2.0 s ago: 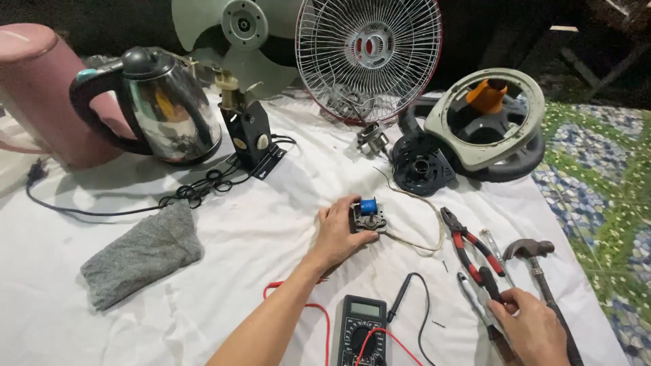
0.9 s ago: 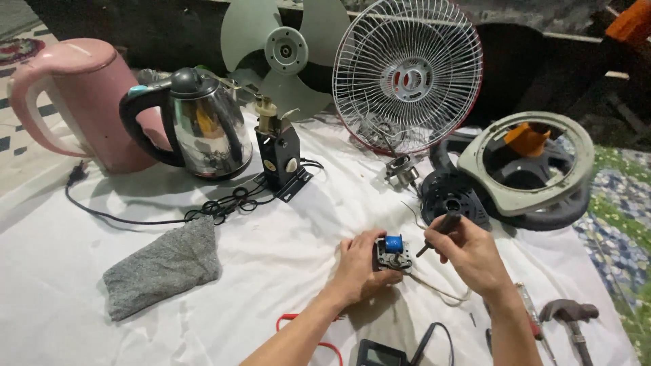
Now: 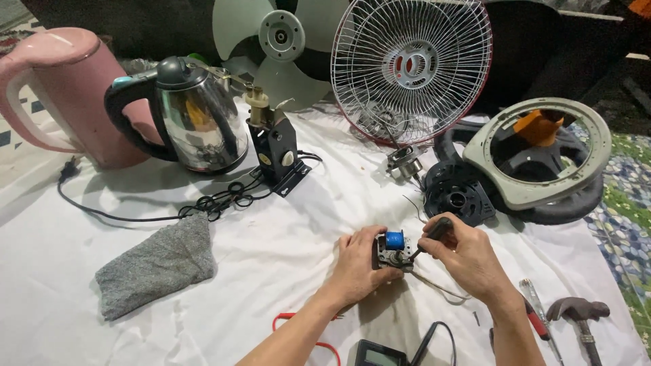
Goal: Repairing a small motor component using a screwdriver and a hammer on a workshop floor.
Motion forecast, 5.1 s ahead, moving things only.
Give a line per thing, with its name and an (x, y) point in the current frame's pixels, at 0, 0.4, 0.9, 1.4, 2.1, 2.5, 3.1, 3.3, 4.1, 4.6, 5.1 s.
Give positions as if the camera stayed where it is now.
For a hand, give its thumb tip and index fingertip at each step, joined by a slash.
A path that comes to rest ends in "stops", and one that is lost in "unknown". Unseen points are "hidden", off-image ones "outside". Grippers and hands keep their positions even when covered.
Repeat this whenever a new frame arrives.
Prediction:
black-handled screwdriver: (430, 238) (426, 243) (426, 237) (423, 246) (423, 244) (425, 251) (426, 252) (426, 249) (430, 245) (430, 247) (429, 250)
right hand: (420, 241)/(425, 236) (416, 250)/(421, 244) (413, 242)/(426, 241) (423, 245)/(414, 230) (409, 250)/(422, 247) (426, 249)/(422, 244) (420, 245)/(418, 245) (432, 248)/(423, 241) (422, 247)/(431, 245) (420, 241)/(438, 245) (433, 253)/(423, 244)

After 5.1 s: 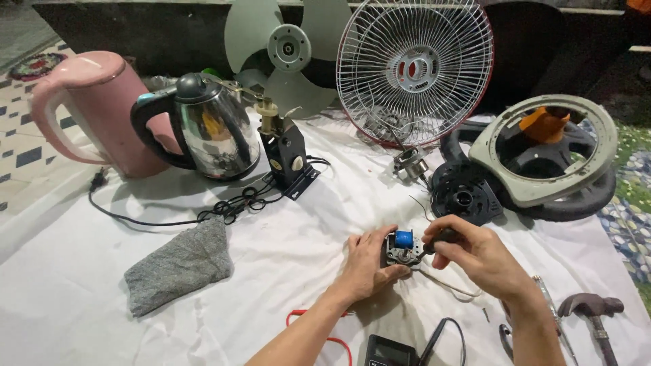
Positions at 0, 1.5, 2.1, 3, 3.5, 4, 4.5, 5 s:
black-handled screwdriver: (433, 244) (435, 231) (412, 234) (394, 243) (391, 229) (399, 224) (398, 230) (390, 230)
left hand: (410, 269)/(396, 227) (408, 270)/(396, 229) (406, 272)/(395, 228) (407, 272)/(393, 235) (405, 272)/(386, 244) (404, 274)/(390, 232) (404, 272)/(393, 245) (408, 272)/(391, 256)
right hand: (437, 247)/(428, 239) (429, 231)/(437, 224) (401, 239)/(408, 233) (391, 249)/(384, 236) (368, 231)/(371, 228) (384, 216)/(398, 224) (384, 231)/(402, 235) (379, 237)/(384, 230)

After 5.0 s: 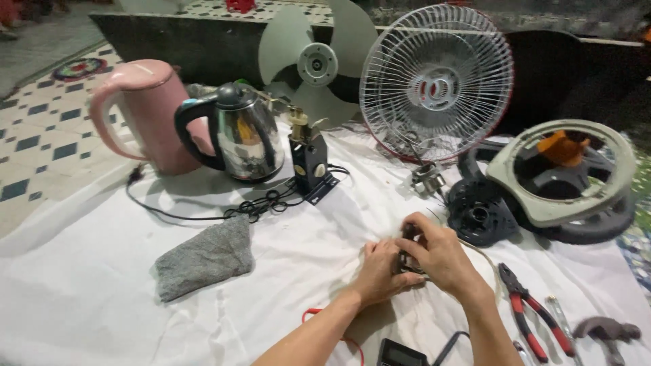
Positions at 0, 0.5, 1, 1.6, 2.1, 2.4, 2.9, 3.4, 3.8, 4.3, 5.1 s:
black-handled screwdriver: (409, 236) (412, 239) (413, 239) (452, 247) (448, 247) (449, 256) stops
left hand: (423, 279)/(407, 263) (421, 282)/(411, 233) (423, 279)/(409, 229) (426, 276)/(412, 238) stops
right hand: (398, 241)/(403, 236) (409, 248)/(396, 234) (406, 246)/(399, 234) (453, 235)/(454, 238) (447, 236)/(448, 240) (451, 261)/(444, 261) (440, 233)/(439, 241) (443, 236)/(469, 249) (449, 258)/(444, 253) (446, 233)/(445, 236) (443, 234)/(440, 233)

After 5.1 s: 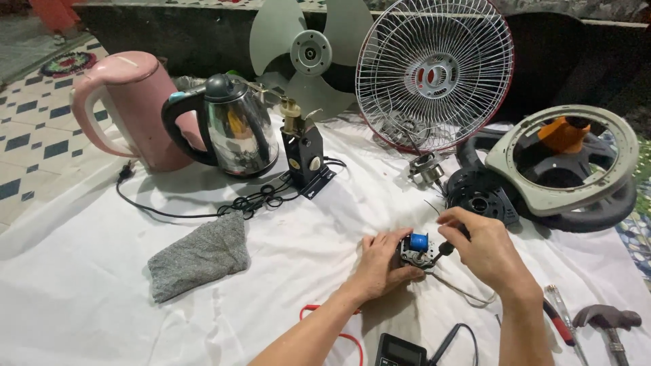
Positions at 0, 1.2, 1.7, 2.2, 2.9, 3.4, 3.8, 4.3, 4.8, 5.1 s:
black-handled screwdriver: (449, 245) (448, 245) (423, 238) (421, 234) (406, 239) (405, 238) (411, 233) (403, 234) (408, 237) (410, 235)
left hand: (424, 271)/(411, 231) (424, 271)/(411, 231) (421, 275)/(413, 232) (420, 275)/(412, 234) (424, 276)/(405, 243) (422, 275)/(407, 235) (425, 275)/(405, 246) (425, 276)/(404, 253) (423, 276)/(406, 241) (420, 274)/(403, 240)
right hand: (441, 227)/(437, 226) (438, 233)/(454, 244) (413, 231)/(424, 240) (410, 231)/(423, 239) (402, 245)/(393, 237) (387, 238)/(391, 234) (393, 229)/(412, 232) (394, 241)/(393, 232) (401, 244)/(398, 238) (394, 228)/(399, 228)

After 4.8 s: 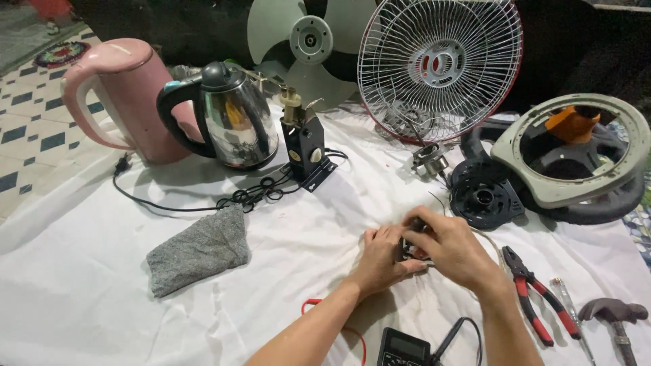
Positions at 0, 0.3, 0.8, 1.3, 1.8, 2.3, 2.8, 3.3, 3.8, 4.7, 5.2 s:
black-handled screwdriver: (413, 229) (415, 227) (418, 225) (457, 233) (453, 233) (452, 242) (455, 243) (453, 241) (455, 241) (427, 229) (415, 232)
right hand: (406, 236)/(402, 230) (398, 220)/(403, 220) (399, 225)/(417, 221) (454, 220)/(459, 226) (449, 221)/(453, 227) (447, 232)/(454, 235) (443, 231)/(450, 239) (453, 222)/(477, 244) (466, 236)/(456, 238) (425, 221)/(423, 222) (415, 229)/(409, 223)

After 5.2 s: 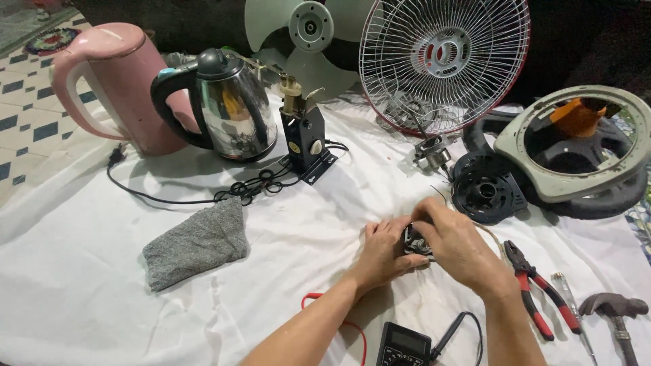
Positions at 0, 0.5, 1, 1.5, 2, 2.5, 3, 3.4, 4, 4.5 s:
black-handled screwdriver: (418, 226) (413, 223) (405, 235) (411, 218) (410, 217) (414, 219) (461, 221) (459, 228) (456, 233) (460, 239)
left hand: (427, 263)/(413, 220) (425, 262)/(411, 218) (426, 261)/(413, 218) (429, 260)/(402, 254) (425, 260)/(411, 234) (428, 262)/(412, 225) (428, 261)/(415, 218) stops
right hand: (418, 222)/(412, 216) (411, 209)/(417, 213) (399, 231)/(390, 214) (394, 219)/(391, 207) (398, 216)/(409, 209) (400, 226)/(407, 217) (455, 206)/(460, 205) (456, 214)/(457, 222) (458, 230)/(451, 229) (457, 227)/(474, 241)

